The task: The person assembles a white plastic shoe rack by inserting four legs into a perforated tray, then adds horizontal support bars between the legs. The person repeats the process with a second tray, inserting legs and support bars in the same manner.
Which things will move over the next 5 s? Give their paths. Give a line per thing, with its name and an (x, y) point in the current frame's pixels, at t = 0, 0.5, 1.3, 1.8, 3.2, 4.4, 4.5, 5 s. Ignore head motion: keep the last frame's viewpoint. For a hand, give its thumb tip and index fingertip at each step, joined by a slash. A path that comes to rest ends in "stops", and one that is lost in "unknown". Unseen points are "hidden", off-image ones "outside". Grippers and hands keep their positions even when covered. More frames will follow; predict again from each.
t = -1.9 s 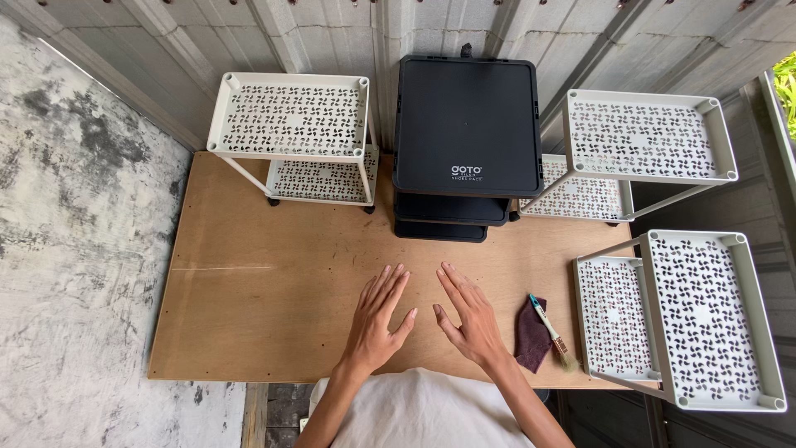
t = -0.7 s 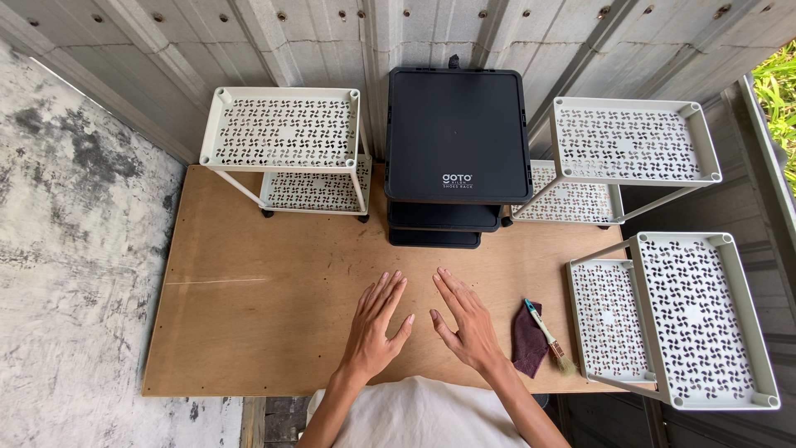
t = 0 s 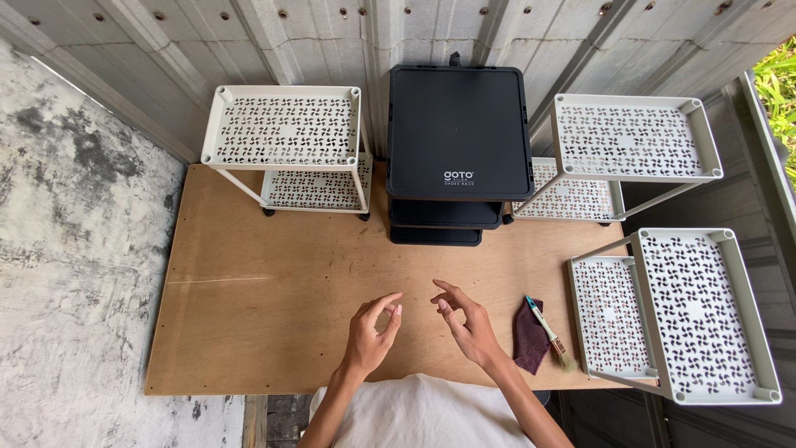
white perforated tray: (704, 314) (704, 314) (704, 314) (704, 314) (730, 297) (757, 348) (718, 335) (483, 318)
white perforated tray with legs: (611, 315) (611, 315) (611, 315) (611, 315) (628, 302) (638, 355) (609, 347) hidden
left hand: (400, 312)/(399, 294) (438, 314)/(439, 289) (629, 302)/(652, 275) (735, 243)/(745, 212) (760, 230)/(765, 215) (731, 269)/(745, 247) (674, 269)/(689, 242) (402, 314)/(407, 274)
right hand: (438, 303)/(436, 280) (471, 314)/(471, 289) (650, 378)/(662, 358) (792, 375)/outside outside outside outside (582, 337)/(585, 282)

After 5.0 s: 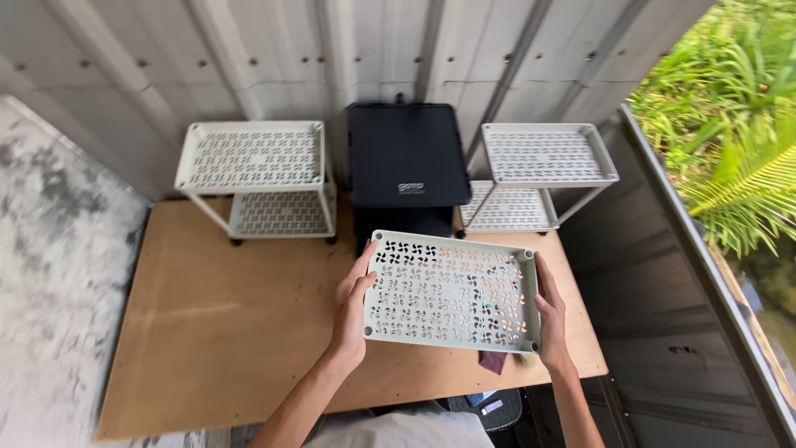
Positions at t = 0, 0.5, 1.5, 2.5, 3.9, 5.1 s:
white perforated tray: (450, 292) (392, 298) (394, 300) (415, 299) (408, 299) (290, 290)
left hand: (373, 275)/(377, 244) (305, 298)/(306, 271) (312, 296)/(313, 273) (322, 335)/(343, 318) (321, 355)/(336, 329) (320, 380)/(313, 356)
right hand: (535, 296)/(538, 254) (448, 294)/(455, 252) (458, 287)/(457, 263) (490, 328)/(474, 320) (336, 357)/(329, 347) (313, 335)/(313, 324)

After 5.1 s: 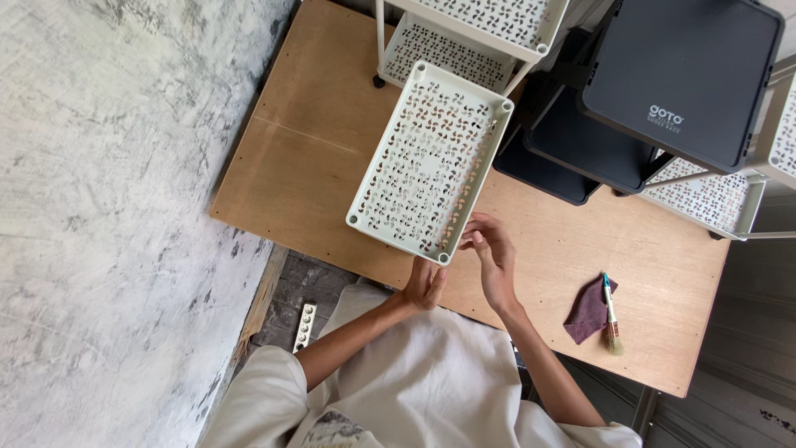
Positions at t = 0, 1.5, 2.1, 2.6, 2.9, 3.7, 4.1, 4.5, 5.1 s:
white perforated tray: (430, 163) (434, 160) (436, 164) (445, 163) (447, 165) (451, 160) (450, 178) (438, 188) (426, 178)
white perforated tray with legs: hidden (416, 197) (408, 197) (417, 199) (419, 199) (419, 196) (429, 212) (426, 217) (416, 207)
left hand: (442, 272)/(443, 246) (433, 278)/(430, 249) (429, 273)/(415, 235) (450, 261)/(455, 249) (456, 263)/(460, 254) (462, 264)/(460, 247) (392, 248)/(376, 228) (379, 266)/(368, 237) (408, 274)/(419, 275)
right hand: (474, 234)/(470, 219) (469, 224)/(443, 243) (505, 194)/(495, 197) (552, 207)/(549, 216) (489, 250)/(472, 258) (489, 236)/(465, 249) (523, 233)/(506, 243) (530, 180)/(506, 184) (539, 102)/(498, 116)

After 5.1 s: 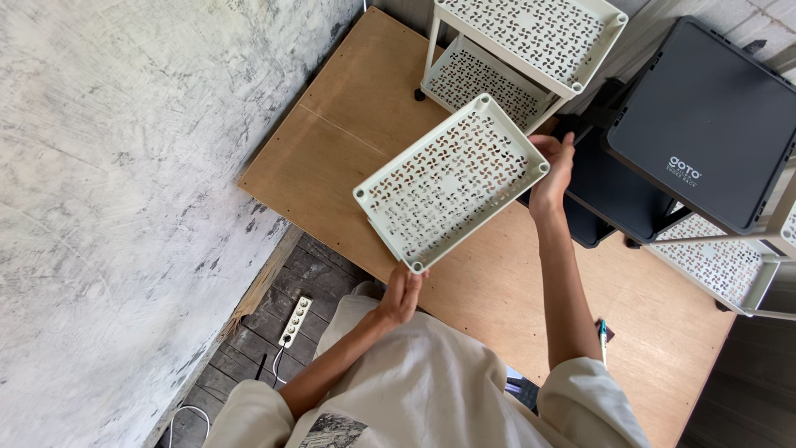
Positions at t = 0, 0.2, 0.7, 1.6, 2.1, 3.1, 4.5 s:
white perforated tray: (450, 184) (464, 193) (475, 192) (478, 184) (470, 187) (472, 191) (646, 248)
white perforated tray with legs: (435, 209) (437, 215) (447, 216) (453, 218) (453, 219) (439, 215) (471, 217)
left hand: (415, 271)/(425, 276) (446, 285)/(449, 287) (467, 289)/(477, 282) (477, 284)/(479, 277) (408, 271)/(388, 249) (467, 288)/(478, 272) (460, 291)/(471, 266)
right hand: (573, 133)/(530, 140) (568, 175)/(559, 163) (491, 253)/(475, 257) (505, 236)/(482, 269) (514, 234)/(489, 257) (512, 270)/(500, 264) (638, 349)/(631, 324)

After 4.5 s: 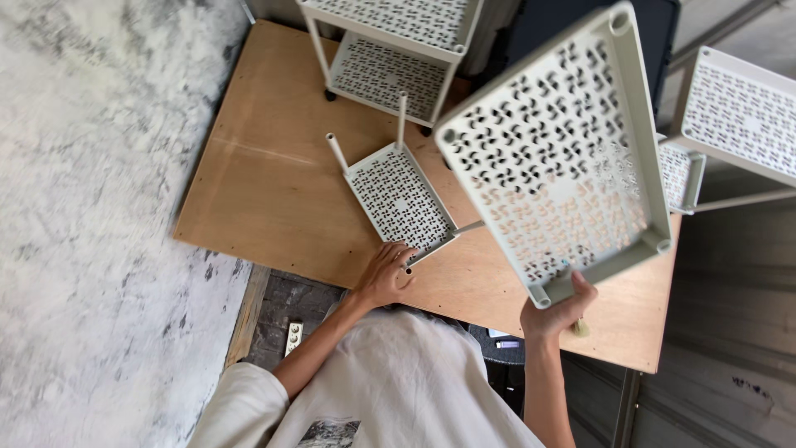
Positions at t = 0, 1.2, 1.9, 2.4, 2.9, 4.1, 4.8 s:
white perforated tray: (562, 180) (486, 268) (483, 259) stops
white perforated tray with legs: (400, 204) (368, 213) (365, 224) stops
white plastic leg tube: (408, 268) (398, 270) (412, 278) (415, 275) (420, 277) (421, 276) (425, 261)
white plastic leg tube: (470, 228) (436, 202) stops
left hand: (413, 278)/(414, 250) (397, 270)/(404, 262) (405, 274)/(407, 267) (414, 287)/(420, 230) (412, 275)/(422, 232) (419, 272)/(423, 230) (414, 277)/(425, 232)
right hand: (579, 278)/(570, 256) (544, 291)/(538, 294) (519, 276)/(539, 269) (401, 286)/(407, 268) (399, 273)/(418, 285) (398, 272)/(418, 281) (408, 272)/(419, 275)

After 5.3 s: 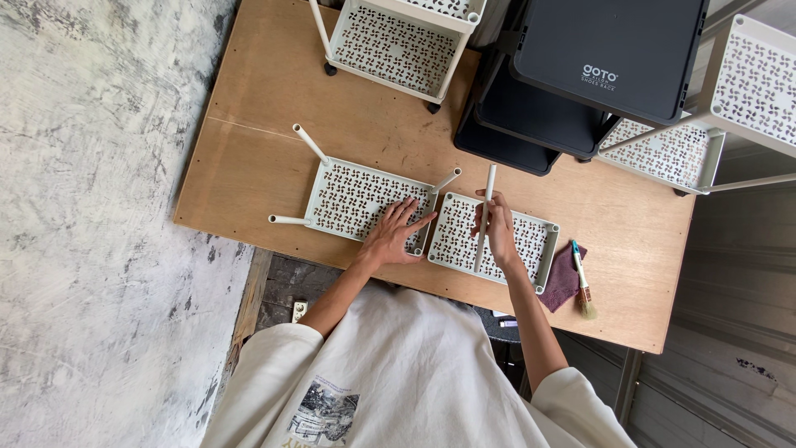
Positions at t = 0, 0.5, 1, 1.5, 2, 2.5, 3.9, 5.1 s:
white plastic leg tube: (485, 218) (473, 241) (469, 267) stops
left hand: (420, 261)/(434, 211) (423, 261)/(436, 211) (422, 260)/(435, 210) (421, 260)/(434, 211) (418, 259)/(432, 211) (417, 260)/(432, 211) (440, 188)/(437, 174) (439, 189)/(437, 184)
right hand: (492, 204)/(477, 197) (472, 245)/(463, 234) (472, 226)/(470, 214) (429, 179)/(435, 175) (432, 176)/(438, 176) (426, 190)/(443, 170) (436, 172)/(445, 156) (450, 168)/(459, 178)

